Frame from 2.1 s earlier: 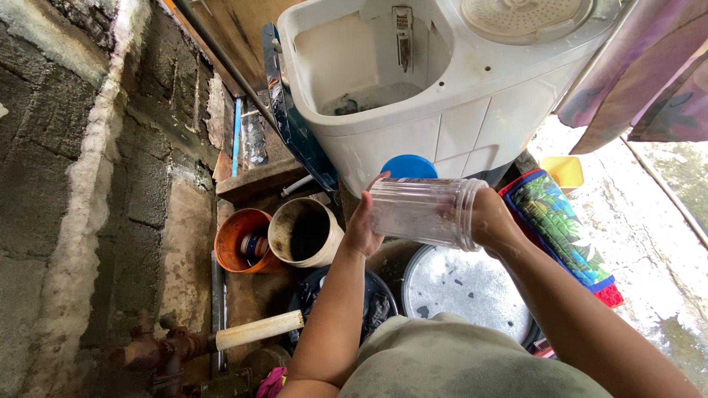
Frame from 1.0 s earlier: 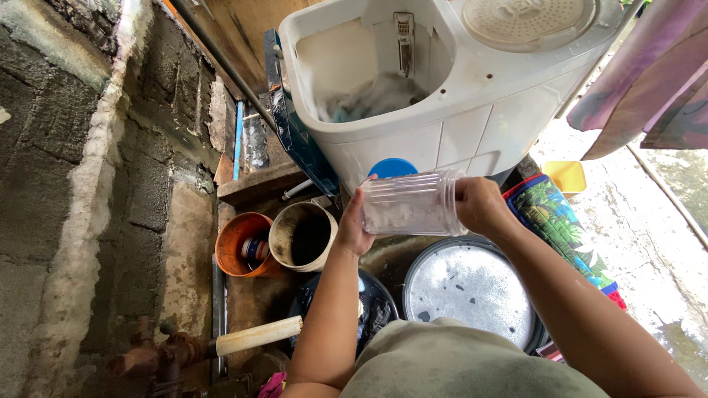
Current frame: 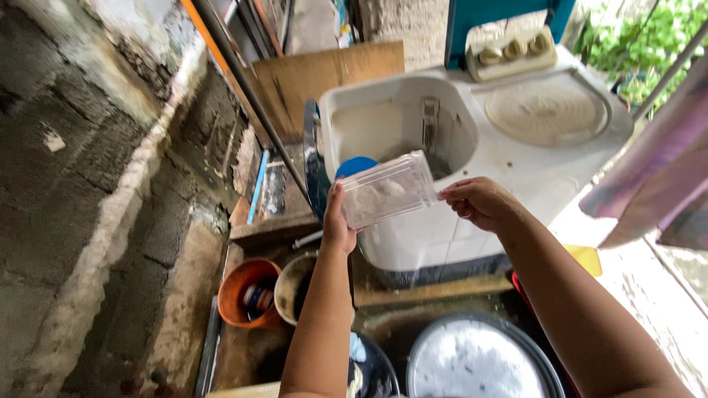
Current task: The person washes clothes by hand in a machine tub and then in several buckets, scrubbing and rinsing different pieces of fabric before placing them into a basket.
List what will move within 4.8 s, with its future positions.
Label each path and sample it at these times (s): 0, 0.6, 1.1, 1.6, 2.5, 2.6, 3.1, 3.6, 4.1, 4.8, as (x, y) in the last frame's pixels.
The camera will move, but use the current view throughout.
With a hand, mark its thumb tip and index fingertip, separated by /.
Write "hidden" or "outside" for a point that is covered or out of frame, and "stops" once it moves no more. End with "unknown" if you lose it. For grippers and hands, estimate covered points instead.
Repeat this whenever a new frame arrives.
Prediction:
clear plastic detergent jar: (386, 190) (344, 153) (382, 157) (390, 163) (340, 145) (341, 148) (391, 156) (393, 155) (389, 154) (352, 163)
round blue jar lid: (356, 169) (307, 151) (359, 136) (368, 135) (303, 139) (307, 141) (363, 134) (368, 134) (361, 133) (317, 154)
small white scoop: (400, 191) (430, 145) (402, 155) (401, 171) (446, 166) (434, 140) (407, 163) (407, 160) (404, 165) (415, 140)
left hand: (337, 186)/(347, 175) (304, 161)/(300, 164) (340, 148)/(350, 145) (352, 146)/(356, 141) (306, 145)/(292, 148) (306, 149)/(297, 148) (348, 144)/(352, 140) (354, 144)/(356, 144) (350, 146)/(349, 143) (313, 167)/(305, 164)
right hand: (444, 194)/(446, 196) (443, 150)/(444, 153) (409, 150)/(406, 148) (420, 168)/(418, 170) (455, 150)/(458, 155) (455, 143)/(458, 146) (429, 163)/(427, 163) (428, 152)/(424, 154) (436, 160)/(441, 161) (450, 139)/(450, 144)

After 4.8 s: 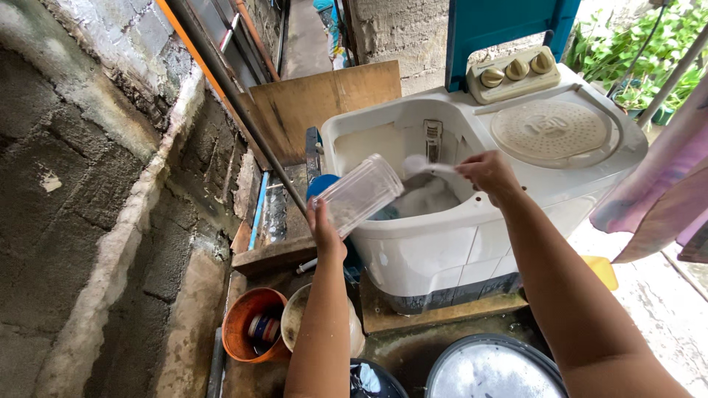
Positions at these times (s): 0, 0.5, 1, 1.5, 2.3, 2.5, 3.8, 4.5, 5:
clear plastic detergent jar: (361, 195) (457, 229) (626, 397) outside outside outside outside stops
round blue jar lid: (323, 187) (491, 252) outside outside hidden hidden outside stops
left hand: (320, 200)/(310, 195) (414, 231)/(462, 237) (593, 347)/(629, 384) outside outside outside outside outside outside
right hand: (460, 164)/(460, 168) (506, 217)/(478, 214) outside outside unknown

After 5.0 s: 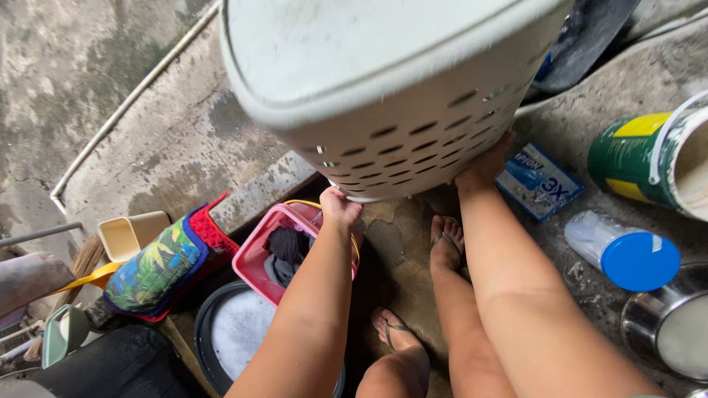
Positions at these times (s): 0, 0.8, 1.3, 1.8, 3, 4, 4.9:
pale green laundry basket: (393, 88) (427, 97) (412, 90) (444, 107) (390, 138) hidden hidden
left hand: (341, 188)/(345, 180) (355, 188)/(358, 190) (378, 176)/(349, 149) (379, 196)/(354, 182) (342, 338)/(335, 333) (361, 397)/(361, 391) (356, 379)/(329, 385)
right hand: (513, 134)/(488, 116) (463, 165)/(461, 167) (419, 144)/(429, 120) (412, 204)/(414, 183) (349, 329)/(346, 323) (369, 383)/(367, 378) (352, 364)/(327, 362)

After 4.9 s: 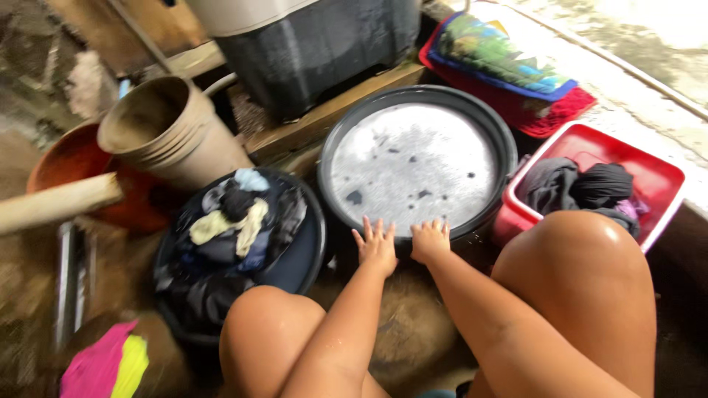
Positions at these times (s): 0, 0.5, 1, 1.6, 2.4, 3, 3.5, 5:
large dark basin of suds: (416, 166) (413, 160) (415, 136) (400, 141) stops
black basin of dark clothes: (238, 252) (238, 252) (238, 252) (238, 252) (248, 244) (269, 263) (281, 269) (276, 264)
left hand: (395, 260)/(391, 225) (420, 226)/(419, 229) (417, 199)/(418, 202) (330, 256)/(328, 236) (287, 322)/(270, 311) (300, 323)/(269, 297) (294, 320)/(278, 302) (294, 287)/(263, 293)
right hand: (412, 256)/(414, 224) (432, 227)/(433, 230) (432, 202)/(432, 200) (345, 235)/(345, 215) (296, 276)/(298, 273) (331, 299)/(330, 300) (313, 262)/(295, 242) (299, 291)/(292, 277)

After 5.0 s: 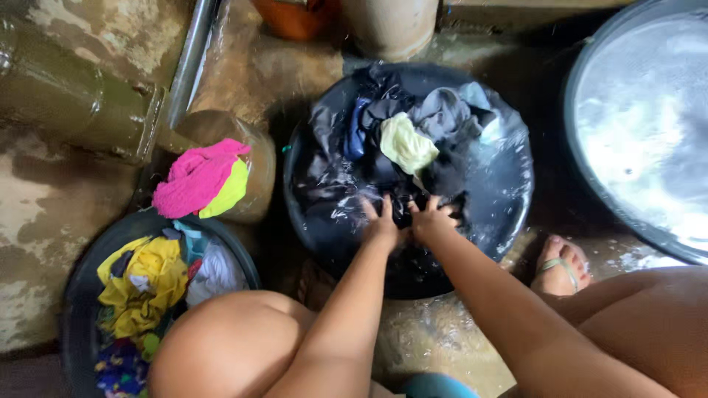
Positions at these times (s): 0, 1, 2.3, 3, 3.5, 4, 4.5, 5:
dark navy garment: (426, 210) (424, 222) (405, 239) (443, 178) (414, 209) (420, 196) (411, 209) (411, 238)
left hand: (408, 211)/(371, 190) (408, 224)/(411, 207) (392, 242)/(390, 228) (349, 148)/(357, 142) (415, 221)/(398, 197) (397, 182)/(372, 172) (392, 184)/(379, 173) (399, 234)/(393, 218)
right hand: (411, 220)/(411, 197) (427, 195)/(437, 184) (421, 242)/(419, 239) (481, 144)/(487, 148) (428, 241)/(438, 217) (436, 171)/(437, 165) (439, 188)/(444, 172) (422, 230)/(425, 225)

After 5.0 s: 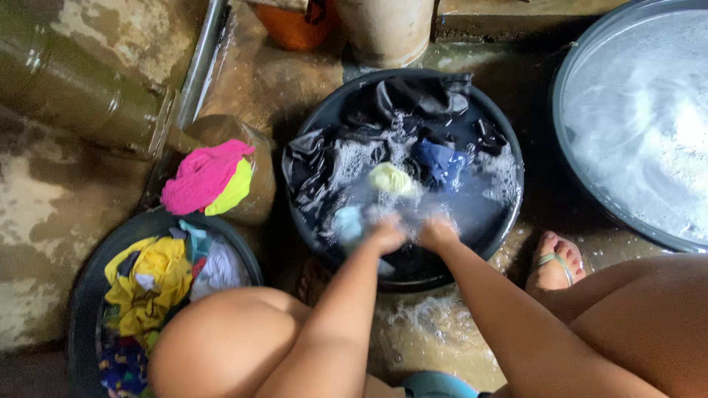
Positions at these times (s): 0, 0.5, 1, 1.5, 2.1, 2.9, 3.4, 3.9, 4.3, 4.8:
dark navy garment: (409, 238) (414, 175) (390, 208) (414, 179) (389, 204) (411, 139) (364, 169) (384, 156) (380, 186) (481, 122)
left hand: (397, 233)/(391, 219) (371, 180)/(373, 166) (400, 230)/(404, 202) (363, 208)/(368, 180) (399, 228)/(402, 211) (353, 153)/(344, 141) (325, 154)/(362, 143) (332, 136)/(362, 126) (364, 149)/(382, 146) (398, 162)/(394, 150)
right hand: (420, 230)/(423, 225) (437, 106)/(424, 106) (415, 239)/(410, 225) (433, 155)/(415, 133) (412, 231)/(411, 220) (484, 127)/(469, 118) (419, 145)/(376, 153) (410, 138)/(384, 139) (375, 208)/(372, 180) (510, 113)/(497, 109)

